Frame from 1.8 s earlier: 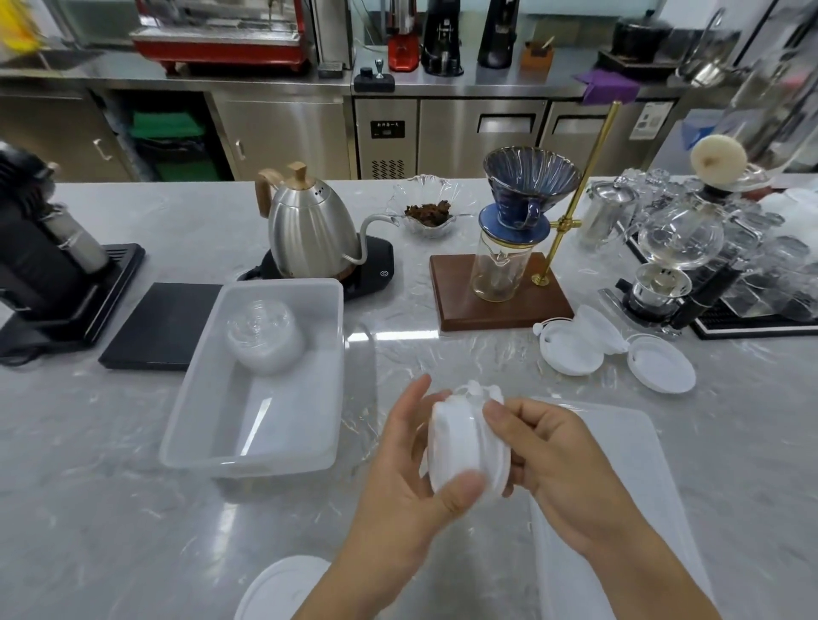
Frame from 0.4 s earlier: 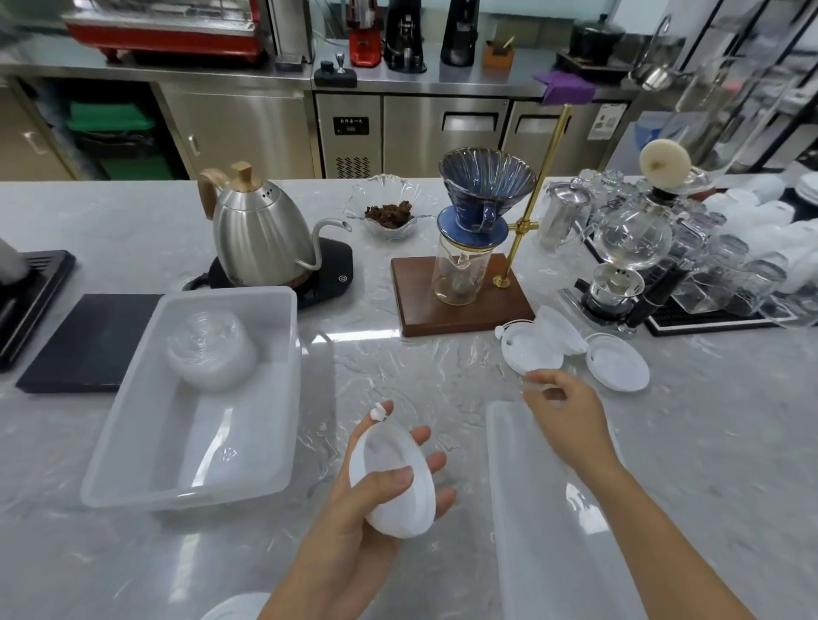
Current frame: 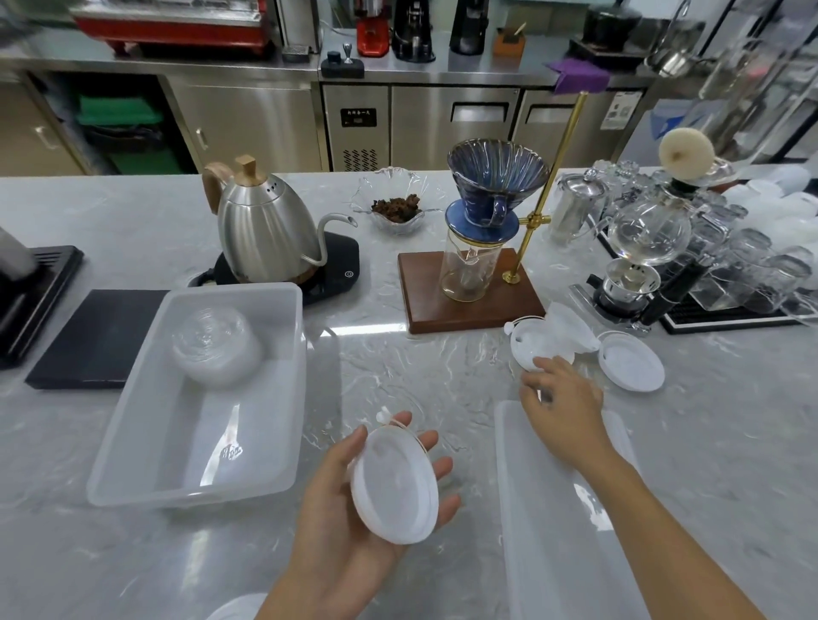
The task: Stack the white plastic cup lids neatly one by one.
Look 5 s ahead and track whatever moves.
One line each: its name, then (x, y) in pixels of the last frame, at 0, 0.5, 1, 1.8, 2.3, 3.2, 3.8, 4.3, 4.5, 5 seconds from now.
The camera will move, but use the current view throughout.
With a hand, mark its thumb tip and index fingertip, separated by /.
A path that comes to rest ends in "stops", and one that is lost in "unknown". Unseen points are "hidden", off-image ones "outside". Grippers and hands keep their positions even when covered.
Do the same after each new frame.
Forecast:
stack of white cup lids: (394, 483) (392, 482) (416, 461) (424, 443) (428, 450) (433, 450) (448, 464) (430, 462) (425, 465) (424, 474)
white plastic cup lid: (541, 345) (529, 360) (517, 386) (470, 420) (452, 444) (455, 453) (471, 476) hidden hidden hidden
left hand: (388, 434)/(427, 419) (373, 436)/(422, 428) (395, 419)/(440, 420) (413, 400)/(440, 388) (435, 412)/(461, 410) (437, 414)/(464, 419) (464, 423)/(478, 406) (459, 430)/(458, 388) (441, 432)/(457, 402) (439, 454)/(459, 431)
right hand: (526, 388)/(517, 385) (528, 396)/(515, 385) (523, 398)/(519, 385) (479, 442)/(478, 410) (433, 486)/(434, 467) (427, 495)/(422, 470) (433, 505)/(443, 403) (428, 506)/(438, 396) (421, 512)/(432, 398) (415, 512)/(423, 413)

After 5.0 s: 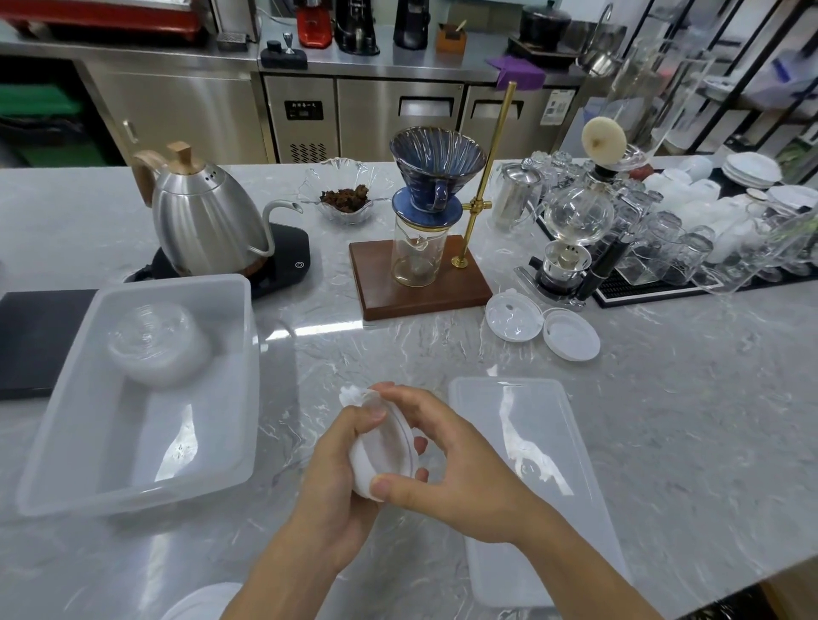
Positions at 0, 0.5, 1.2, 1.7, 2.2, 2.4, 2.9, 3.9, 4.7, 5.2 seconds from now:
stack of white cup lids: (380, 445) (383, 443) (385, 440) (391, 442) (372, 440) (366, 446) (361, 453) (355, 441) (426, 425) (475, 415)
white plastic cup lid: (514, 316) (514, 316) (514, 316) (511, 316) (475, 332) (448, 374) (363, 429) (352, 449) hidden hidden
left hand: (392, 423)/(412, 403) (395, 420)/(417, 400) (389, 418)/(413, 390) (392, 419)/(420, 395) (361, 397)/(393, 387) (345, 398)/(386, 388) (334, 400)/(389, 385) (381, 434)/(392, 391) (444, 424)/(460, 396) (494, 416)/(477, 378)
right hand: (372, 481)/(376, 389) (377, 476)/(381, 388) (472, 350)/(479, 325) (492, 336)/(496, 346) (493, 342)/(484, 347) (493, 381)/(471, 379) (414, 455)/(384, 425) (393, 480)/(363, 476) (460, 449)/(428, 443) (558, 370)/(549, 347)

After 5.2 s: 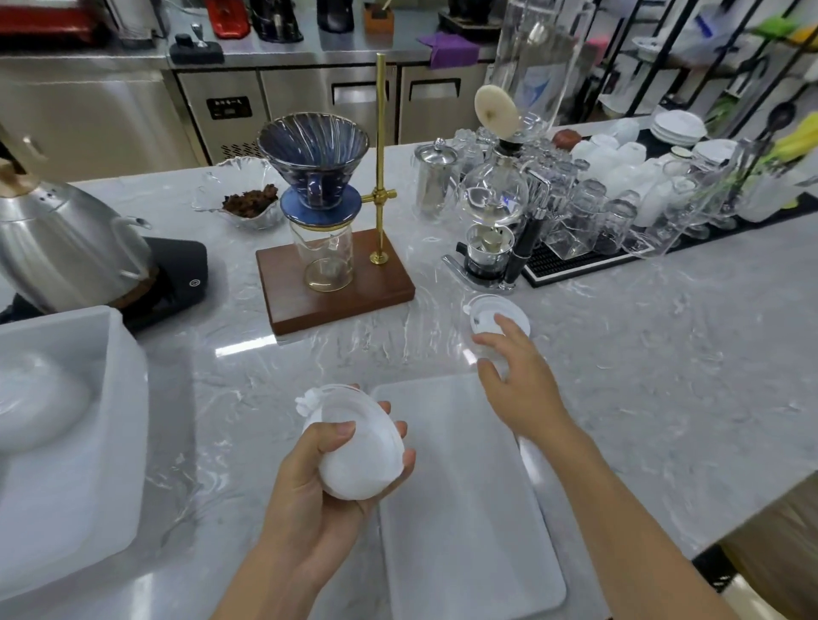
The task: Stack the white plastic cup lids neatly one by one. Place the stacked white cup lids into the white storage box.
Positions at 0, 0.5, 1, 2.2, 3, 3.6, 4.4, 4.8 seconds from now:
stack of white cup lids: (357, 442) (344, 442) (290, 483) (98, 548) outside outside outside (41, 408)
white plastic cup lid: (498, 317) (488, 325) (432, 356) (111, 524) hidden hidden hidden hidden
left hand: (363, 447)/(372, 394) (346, 455)/(360, 393) (271, 484)/(316, 411) (38, 591)/(202, 466) outside/(70, 502) outside outside (49, 412)/(11, 411)
right hand: (482, 363)/(472, 339) (492, 354)/(480, 343) (447, 367)/(452, 335) (104, 615)/(95, 588) outside outside (38, 472)/(20, 426) (47, 521)/(37, 478)

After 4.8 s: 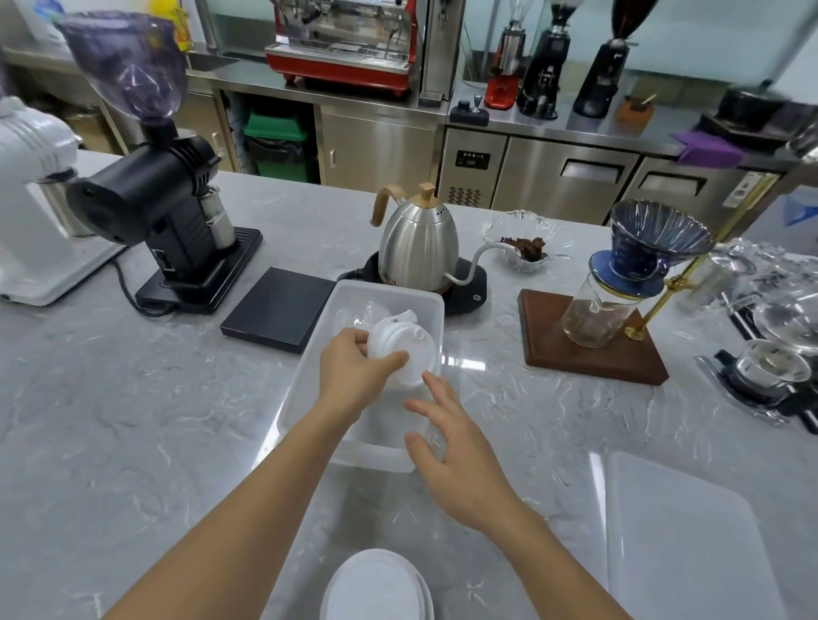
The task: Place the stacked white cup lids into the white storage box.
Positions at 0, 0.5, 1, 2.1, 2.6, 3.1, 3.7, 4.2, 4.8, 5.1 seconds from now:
stack of large white sip lids: (376, 591) (376, 591) (376, 591) (376, 591) outside outside (370, 615) (358, 549) (361, 377) (357, 388)
left hand: (406, 354)/(380, 343) (404, 357)/(374, 339) (401, 351)/(375, 339) (306, 528)/(303, 515) outside/(327, 619) outside/(331, 618) outside/(318, 584) (326, 586)/(312, 534) (339, 356)/(350, 342) (328, 365)/(345, 364)
right hand: (408, 428)/(401, 396) (407, 429)/(396, 403) (402, 437)/(409, 452) (442, 528)/(442, 498) (410, 597)/(417, 563) (407, 599)/(406, 584) (409, 616)/(412, 579) (395, 574)/(410, 517) (378, 378)/(383, 357) (365, 390)/(381, 383)

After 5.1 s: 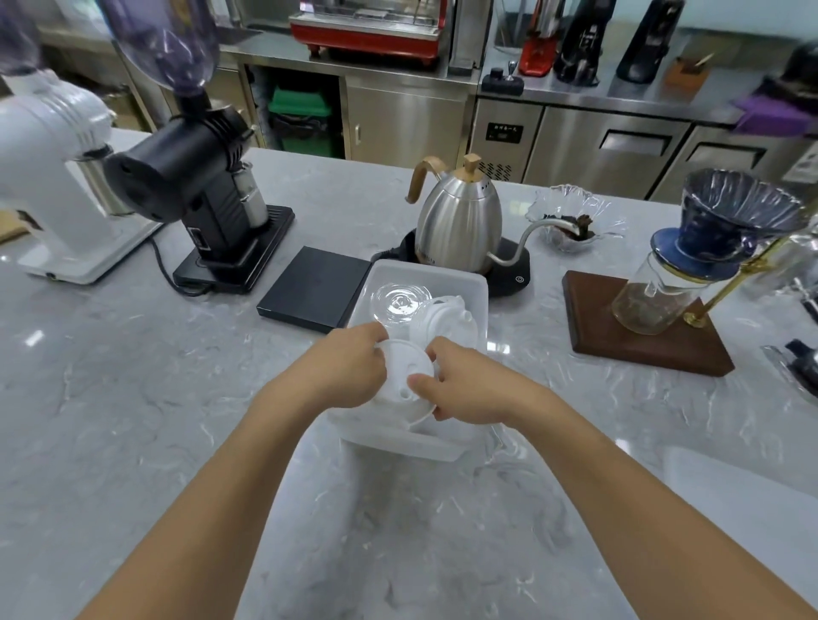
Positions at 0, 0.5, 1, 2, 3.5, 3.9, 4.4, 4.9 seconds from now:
stack of white cup lids: (446, 323) (446, 323) (446, 323) (439, 318) (435, 367) (434, 362) (436, 358) (433, 353)
stack of large white sip lids: (401, 375) (398, 400) (390, 410) stops
left hand: (371, 350)/(386, 349) (390, 365)/(379, 364) (411, 359)/(382, 384) (442, 324)/(407, 312) (390, 338)/(401, 358) (401, 367)/(408, 351) (416, 378)/(410, 341) (428, 379)/(408, 343)
right hand: (409, 377)/(424, 369) (402, 387)/(413, 385) (411, 372)/(415, 377) (445, 344)/(439, 280) (451, 383)/(422, 334) (455, 367)/(421, 323) (458, 368)/(419, 317) (438, 372)/(423, 322)

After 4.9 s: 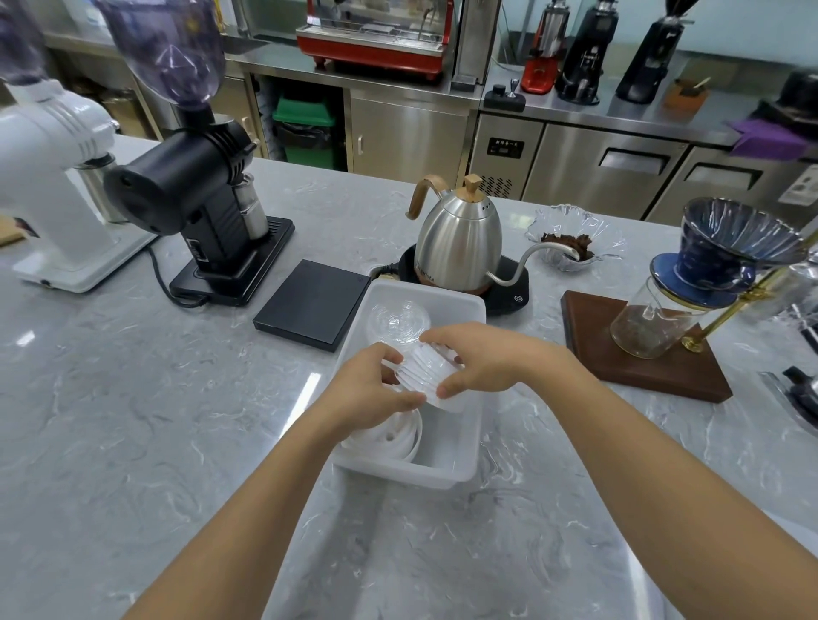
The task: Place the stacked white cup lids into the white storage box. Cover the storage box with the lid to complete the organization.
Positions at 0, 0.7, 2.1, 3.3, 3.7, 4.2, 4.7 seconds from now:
stack of large white sip lids: (383, 436) (383, 436) (394, 431) (394, 445) (372, 422) stops
translucent rectangular storage box lid: (792, 539) (792, 539) (792, 539) (792, 539) (792, 539) (792, 539) outside
left hand: (423, 400)/(405, 362) (419, 377)/(406, 354) (412, 428)/(404, 393) (431, 399)/(409, 394) (570, 416)/(577, 408) (682, 581)/(686, 554) (716, 613)/(715, 570)
right hand: (434, 393)/(420, 341) (428, 408)/(422, 342) (439, 416)/(421, 359) (590, 445)/(581, 411) (753, 542)/(748, 507) outside outside

